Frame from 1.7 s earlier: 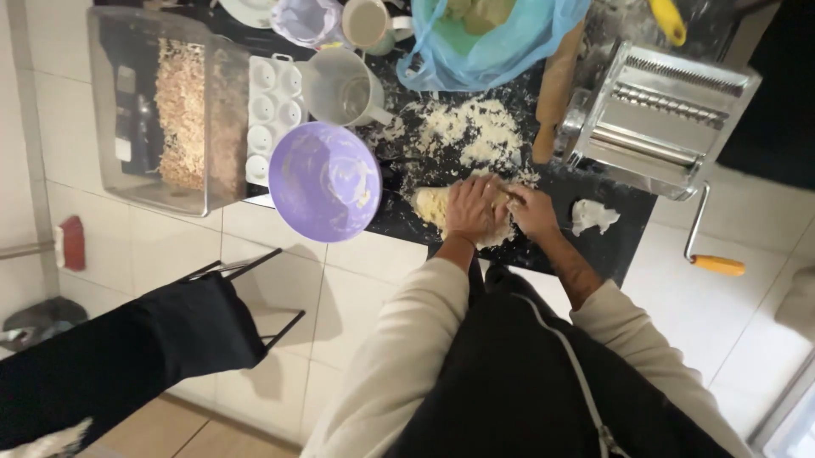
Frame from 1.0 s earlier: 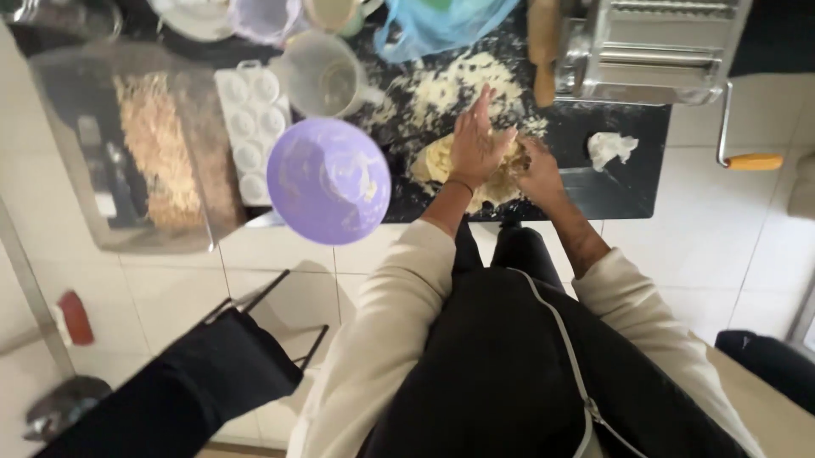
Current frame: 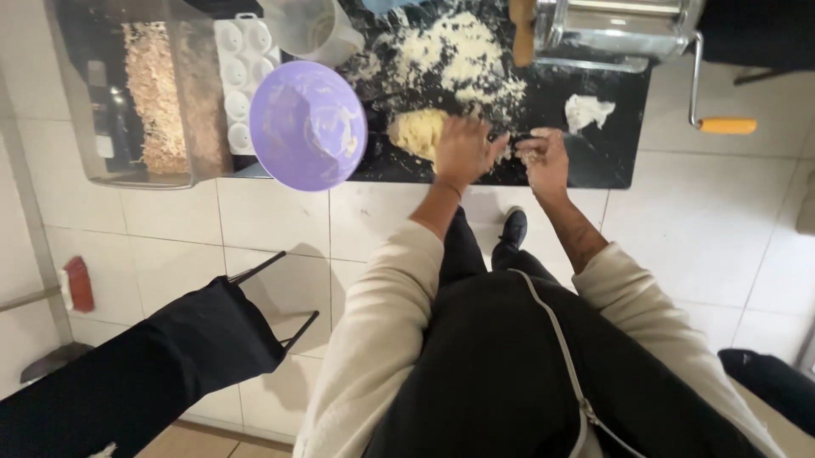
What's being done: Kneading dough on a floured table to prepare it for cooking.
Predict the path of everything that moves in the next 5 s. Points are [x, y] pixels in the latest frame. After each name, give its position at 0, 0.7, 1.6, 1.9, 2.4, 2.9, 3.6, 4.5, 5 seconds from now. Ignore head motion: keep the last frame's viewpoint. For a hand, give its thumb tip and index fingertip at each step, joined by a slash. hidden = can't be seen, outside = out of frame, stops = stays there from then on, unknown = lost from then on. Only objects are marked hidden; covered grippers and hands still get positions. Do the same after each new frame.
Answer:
yellow dough ball: [433, 136] [436, 146] [496, 145] [499, 130] [477, 121] [462, 123] [467, 121] [491, 130] [507, 125]
left hand: [507, 141]/[489, 133] [492, 164]/[496, 137] [516, 103]/[502, 78] [476, 73]/[472, 52] [546, 79]/[548, 65] [507, 140]/[500, 129] [526, 137]/[533, 112] [486, 104]/[474, 98] [509, 94]/[498, 70]
right hand: [528, 150]/[534, 134] [507, 141]/[509, 136] [519, 157]/[539, 132] [515, 139]/[538, 113] [497, 150]/[492, 137] [510, 139]/[507, 133] [540, 135]/[541, 128] [506, 130]/[527, 132] [505, 145]/[522, 125]

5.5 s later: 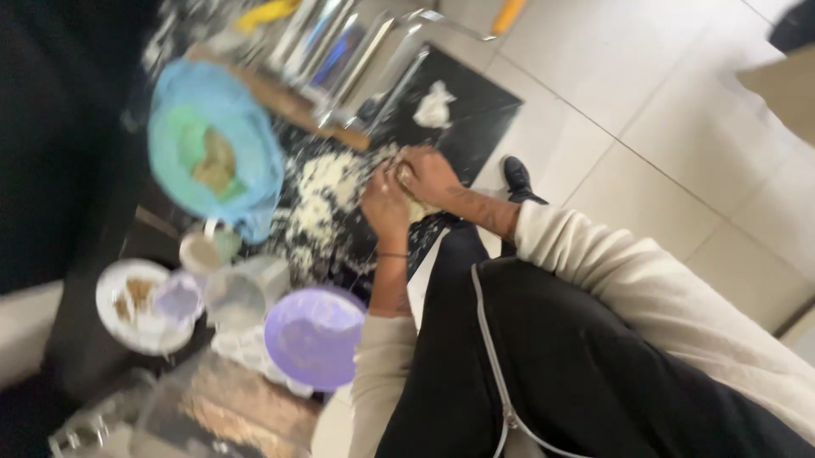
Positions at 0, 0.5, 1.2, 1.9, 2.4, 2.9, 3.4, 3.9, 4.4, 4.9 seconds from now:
yellow dough ball: [407, 191] [407, 210] [416, 193] [415, 181] [431, 173] [414, 188] [429, 177] [429, 190] [441, 179] [440, 185]
left hand: [393, 172]/[389, 167] [371, 204]/[359, 198] [405, 199]/[393, 194] [381, 200]/[371, 198] [400, 191]/[399, 180] [425, 198]/[405, 204] [404, 209]/[395, 207] [402, 234]/[394, 221] [436, 218]/[429, 201] [433, 216]/[413, 224]
right hand: [397, 177]/[398, 170] [408, 214]/[388, 202] [415, 208]/[390, 202] [380, 178]/[367, 177] [381, 177]/[380, 177] [439, 216]/[416, 219] [434, 208]/[421, 204] [403, 214]/[400, 214] [439, 233]/[427, 231] [443, 213]/[426, 216]

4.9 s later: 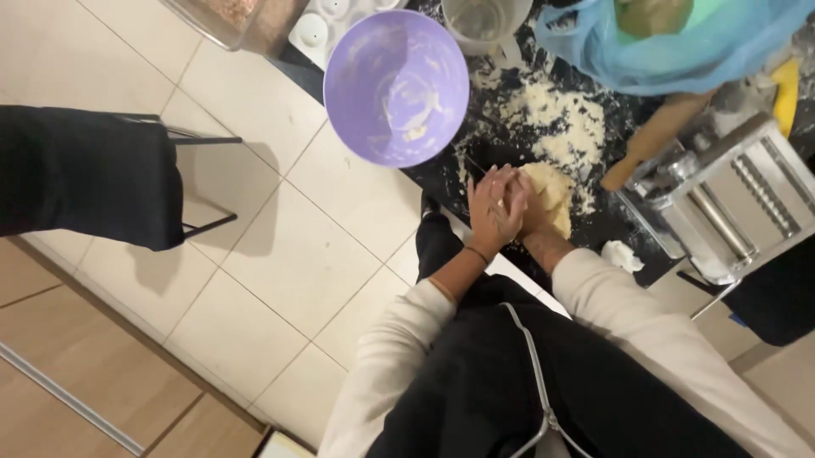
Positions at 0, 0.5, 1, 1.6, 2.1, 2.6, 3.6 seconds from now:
yellow dough ball: [540, 197] [538, 179] [529, 171] [516, 166] [525, 167] [543, 150] [582, 106]
left hand: [520, 190]/[511, 167] [485, 144]/[462, 128] [502, 195]/[488, 176] [550, 221]/[552, 210] [521, 118]/[515, 128] [517, 120]/[503, 108] [576, 71]/[568, 48]
right hand: [493, 195]/[492, 175] [480, 181]/[471, 149] [561, 198]/[563, 195] [526, 165]/[524, 145] [527, 171]/[525, 159] [488, 145]/[494, 128] [535, 80]/[546, 52]

